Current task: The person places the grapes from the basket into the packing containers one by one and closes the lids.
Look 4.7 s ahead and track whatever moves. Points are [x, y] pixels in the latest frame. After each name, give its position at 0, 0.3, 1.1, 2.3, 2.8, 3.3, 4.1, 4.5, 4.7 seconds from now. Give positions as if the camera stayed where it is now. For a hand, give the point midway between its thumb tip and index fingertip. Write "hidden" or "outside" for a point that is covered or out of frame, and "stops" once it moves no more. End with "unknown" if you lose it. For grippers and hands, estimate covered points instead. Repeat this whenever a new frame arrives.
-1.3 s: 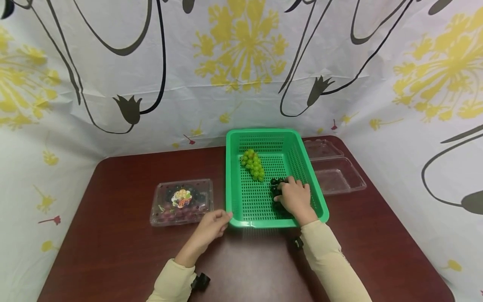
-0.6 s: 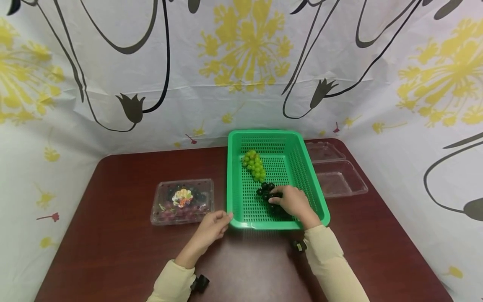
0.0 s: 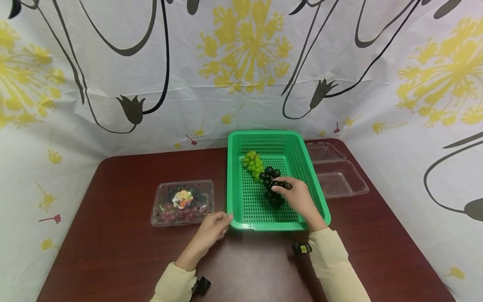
bunch of black grapes: [272, 185] [283, 171] [325, 149] [329, 162] [328, 165] [328, 167] [330, 172] [331, 174] [331, 176]
right hand: [277, 184] [293, 171] [339, 150] [344, 165] [341, 168] [342, 169] [344, 171] [343, 175] [344, 177]

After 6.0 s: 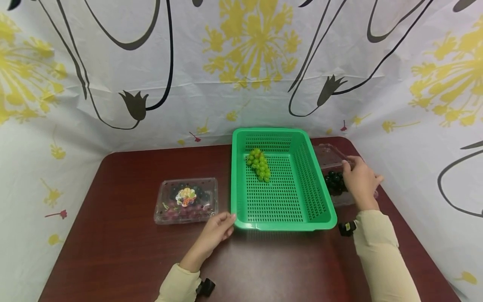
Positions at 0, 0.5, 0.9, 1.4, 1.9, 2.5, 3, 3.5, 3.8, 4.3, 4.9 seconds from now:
right hand: [352, 158] [343, 142] [328, 133] [302, 136] [288, 140] [273, 155] [268, 169] [268, 169] [268, 169] [269, 167] [270, 163]

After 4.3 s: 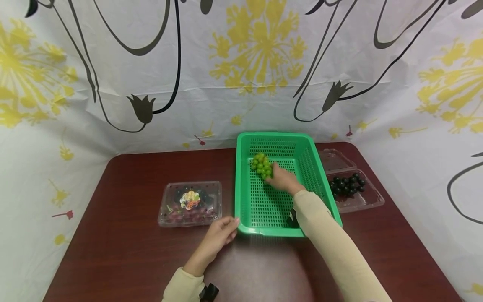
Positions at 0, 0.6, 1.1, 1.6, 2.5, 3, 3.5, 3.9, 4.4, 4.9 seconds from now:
bunch of green grapes: [263, 166] [264, 164] [263, 164] [267, 163] [283, 151] [293, 149] [328, 146] [346, 153] [354, 167] [352, 183]
right hand: [273, 171] [274, 167] [273, 165] [277, 162] [297, 150] [309, 148] [347, 146] [368, 154] [375, 169] [372, 184]

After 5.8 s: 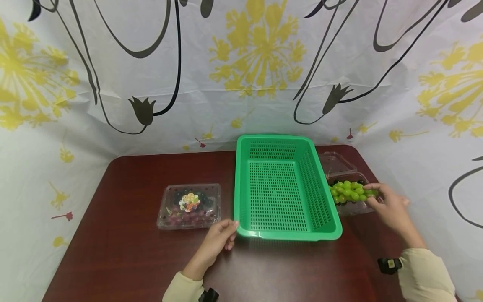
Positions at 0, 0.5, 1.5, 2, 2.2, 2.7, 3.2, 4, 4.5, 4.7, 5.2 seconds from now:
left hand: [241, 229] [241, 229] [242, 229] [242, 229] [242, 229] [242, 228] [242, 228] [250, 240] [288, 260] [307, 260] [339, 247]
right hand: [371, 192] [368, 196] [371, 201] [363, 195] [361, 197] [358, 197] [357, 199] [366, 183] [370, 170] [368, 168] [362, 169]

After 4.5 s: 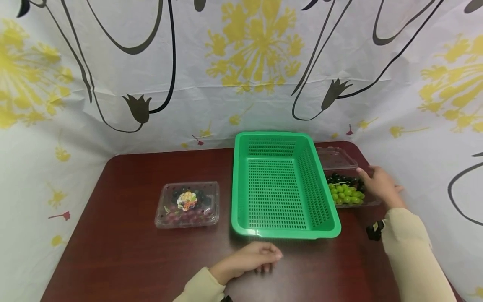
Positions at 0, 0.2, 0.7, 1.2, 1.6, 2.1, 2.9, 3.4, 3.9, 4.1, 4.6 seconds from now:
left hand: [287, 259] [306, 259] [338, 245] [347, 233] [349, 229] [351, 237] [349, 237] [350, 237] [350, 233] stops
right hand: [370, 167] [367, 165] [362, 165] [362, 163] [362, 165] [361, 164] [361, 169] stops

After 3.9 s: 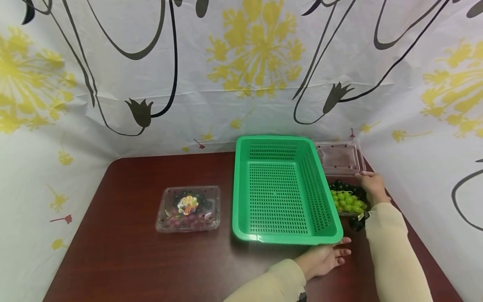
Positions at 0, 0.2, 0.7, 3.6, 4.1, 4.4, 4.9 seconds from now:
clear unlabeled clamshell container: [344, 180] [344, 179] [344, 179] [352, 194] [361, 197] [362, 201] [364, 207]
left hand: [352, 238] [352, 237] [352, 234] [349, 224] [348, 223] [350, 228] [351, 233]
right hand: [361, 176] [361, 174] [363, 175] [386, 207] [396, 209] unknown

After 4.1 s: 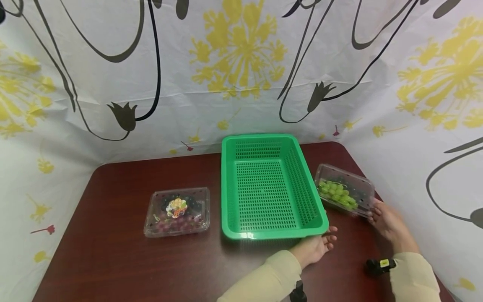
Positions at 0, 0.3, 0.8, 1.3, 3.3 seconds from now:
clear unlabeled clamshell container: [344, 190] [345, 194] [347, 199] [347, 202] [347, 204]

